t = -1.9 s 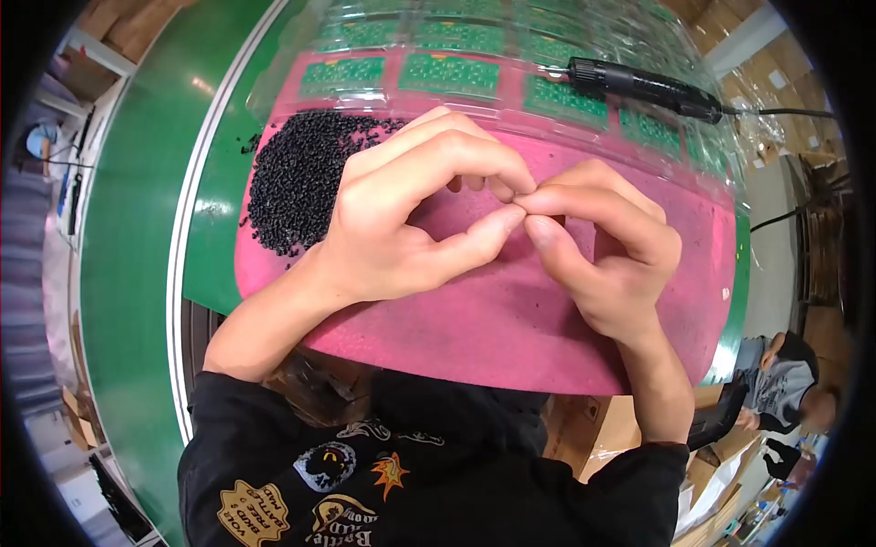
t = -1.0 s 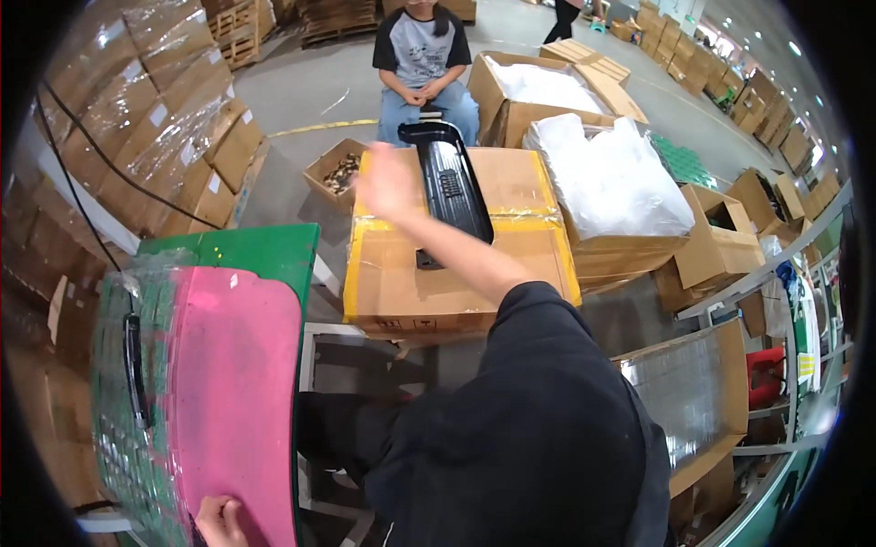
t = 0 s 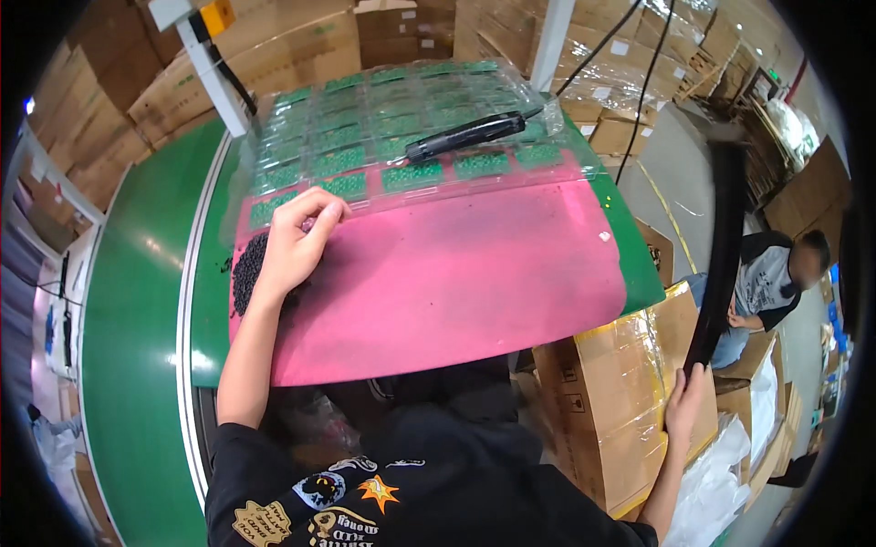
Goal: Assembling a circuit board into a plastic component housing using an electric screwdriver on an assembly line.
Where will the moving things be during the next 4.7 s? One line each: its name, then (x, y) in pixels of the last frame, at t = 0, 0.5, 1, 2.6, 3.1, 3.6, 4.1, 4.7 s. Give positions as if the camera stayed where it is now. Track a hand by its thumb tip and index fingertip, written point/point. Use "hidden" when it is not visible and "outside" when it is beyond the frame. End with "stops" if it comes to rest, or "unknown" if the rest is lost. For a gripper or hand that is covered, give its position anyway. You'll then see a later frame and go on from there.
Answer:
black plastic housing: (724, 253) (406, 313) (379, 295) (431, 316) (441, 320) stops
green circuit board: (435, 70) (435, 70) (394, 74) (367, 108) (452, 298) (487, 317) (479, 329) (477, 303)
left hand: (340, 210)/(343, 216) (378, 294)/(375, 266) (380, 292)/(373, 275) (368, 260)/(358, 223) (450, 294)/(473, 245) (486, 329)/(506, 284) (437, 354)/(445, 301) (437, 332)/(444, 285)
right hand: (684, 374)/(690, 366) (577, 332)/(580, 315) (415, 80)/(401, 59) (402, 106)/(388, 125) (478, 298)/(482, 229) (527, 328)/(511, 276) (523, 350)/(515, 301) (517, 321)/(509, 274)

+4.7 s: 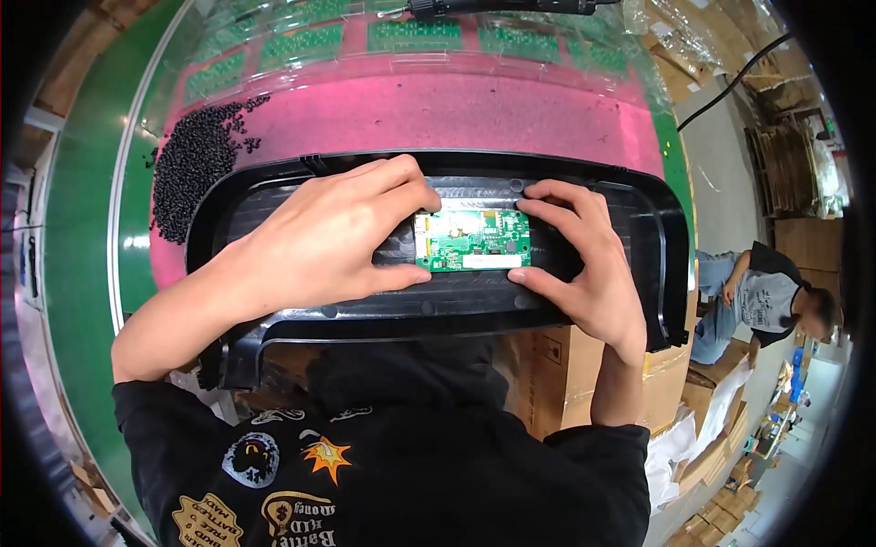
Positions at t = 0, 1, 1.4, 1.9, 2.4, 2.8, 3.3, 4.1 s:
black electric screwdriver: (500, 4) (511, 4) outside (674, 198) (687, 278) (662, 274) (661, 235) (662, 166)
left hand: (408, 272)/(430, 205) (280, 145)/(293, 124) (267, 143)/(282, 118) (305, 146)/(313, 133) (457, 227)/(457, 205) (455, 230)/(466, 204) (433, 188)/(464, 179) (436, 244)/(441, 226)
right hand: (522, 275)/(528, 208) outside outside (800, 167)/(760, 123) (838, 340)/(825, 239) (817, 401)/(821, 275) (820, 297)/(792, 167) (725, 128)/(663, 81)

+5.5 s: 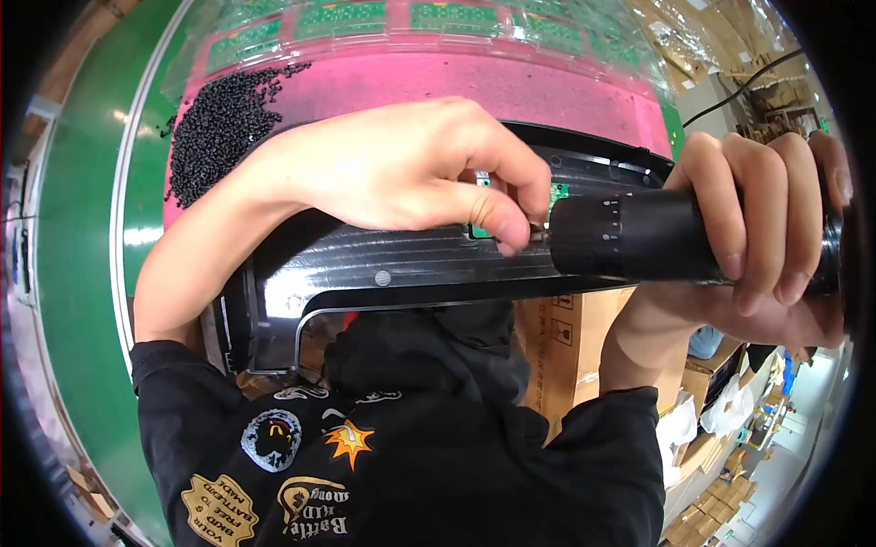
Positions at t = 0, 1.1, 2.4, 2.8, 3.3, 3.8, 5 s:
black electric screwdriver: (691, 237) (607, 107) (673, 233) (646, 226) (655, 234) (641, 226) (680, 231)
left hand: (516, 246)/(521, 236) (479, 131)/(479, 108) (495, 203)/(501, 185) (487, 188)/(493, 177) (482, 220)/(483, 190) (491, 205)/(483, 186) (499, 212)/(510, 180)
right hand: (835, 307)/(813, 182) (686, 91)/(583, 42) (808, 389)/(809, 216) (774, 322)/(715, 155) (799, 369)/(774, 201) (774, 312)/(710, 152) (804, 401)/(807, 200)

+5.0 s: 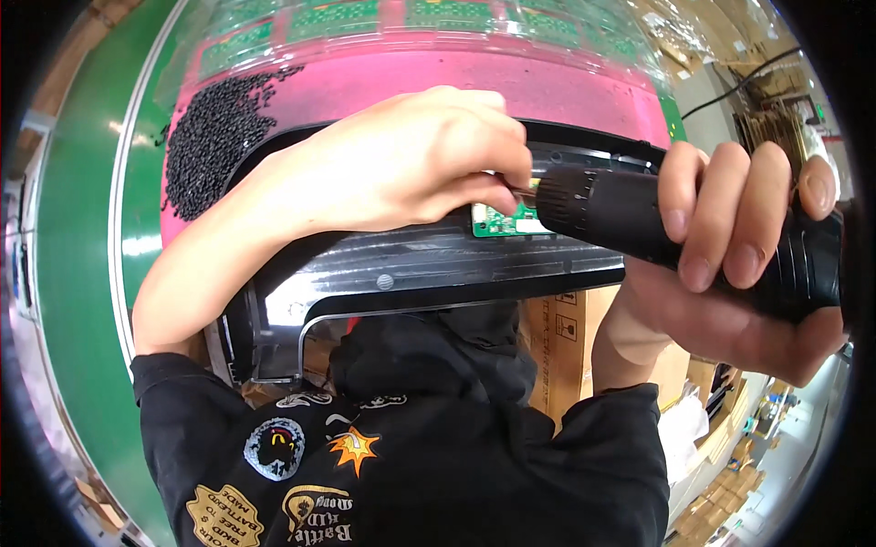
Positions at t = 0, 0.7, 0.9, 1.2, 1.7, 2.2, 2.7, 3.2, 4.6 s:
black plastic housing: (452, 230) (452, 230) (452, 230) (452, 230) (452, 230) (455, 190) (474, 241) hidden (47, 346)
green circuit board: (517, 213) (517, 213) (517, 213) (517, 213) (517, 213) (517, 213) (530, 288) hidden (46, 370)
black electric screwdriver: (691, 230) (721, 211) (717, 201) (708, 172) (677, 131) (630, 87) stops
left hand: (502, 211)/(512, 178) (483, 96)/(483, 102) (473, 111)/(483, 105) (458, 122)/(482, 107) (439, 123)/(482, 98) (318, 125)/(315, 92) (218, 267)/(228, 261) (67, 341)/(44, 309) unknown
right hand: (813, 396)/(814, 196) (793, 233)/(739, 147) (786, 211)/(725, 140) (767, 177)/(691, 111) (725, 70)/(706, 75) unknown

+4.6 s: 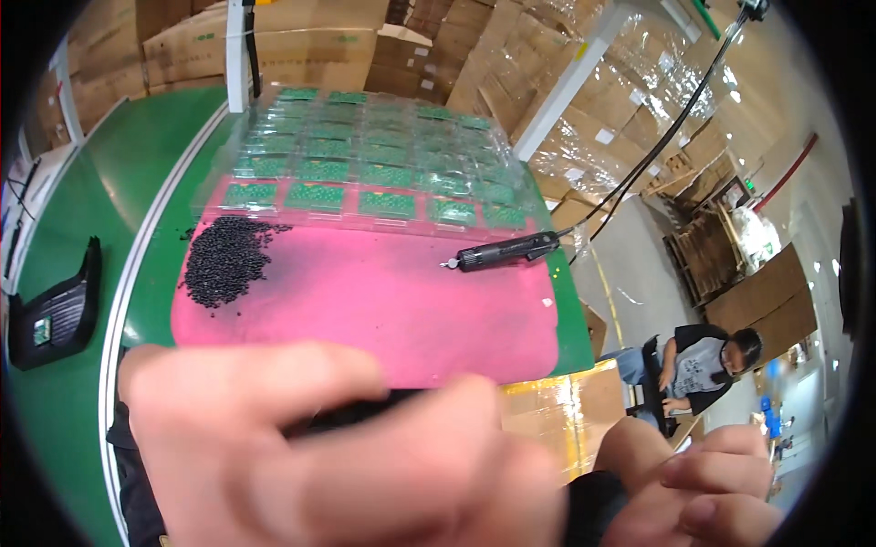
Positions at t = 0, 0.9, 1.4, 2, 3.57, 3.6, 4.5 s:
black plastic housing: (652, 383) (652, 383) (652, 383) (652, 383) (588, 457) (590, 455) (387, 346)
left hand: (423, 419)/(453, 416) (349, 248)/(362, 235) (358, 284)/(363, 276) (347, 279)/(349, 272) (354, 283)/(358, 275) (356, 283)/(360, 275) (335, 300)/(345, 281)

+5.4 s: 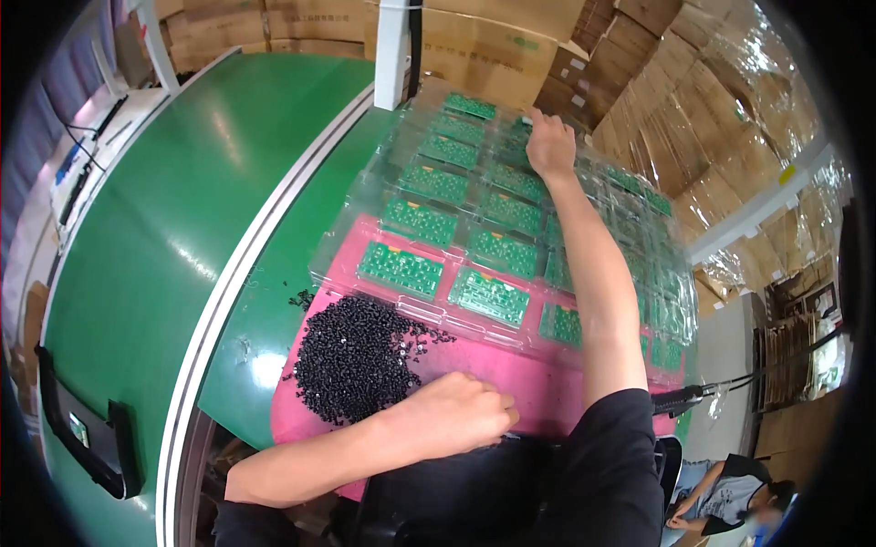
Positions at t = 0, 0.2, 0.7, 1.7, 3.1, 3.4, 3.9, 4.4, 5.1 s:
black electric screwdriver: (664, 402) (664, 402) (664, 402) (664, 402) (657, 380) (677, 382) (694, 486) (688, 540) (688, 450)
black plastic housing: (500, 485) (496, 487) (510, 461) stops
green circuit board: (527, 127) (536, 139) (619, 469) (566, 478) (562, 496) stops
left hand: (489, 441)/(490, 420) (493, 450)/(505, 408) (556, 466)/(578, 450) (508, 487)/(539, 453) (367, 374)/(375, 363) (375, 362)/(382, 352) (555, 466)/(570, 455) (569, 487)/(576, 479) (508, 417)/(528, 408)
right hand: (538, 131)/(533, 110) (549, 137)/(548, 117) (614, 450)/(675, 399) (569, 488)/(590, 455) (691, 372)/(698, 363) (715, 371)/(732, 348) (762, 483)/(755, 443) (735, 542)/(732, 516) (709, 516)/(704, 506)

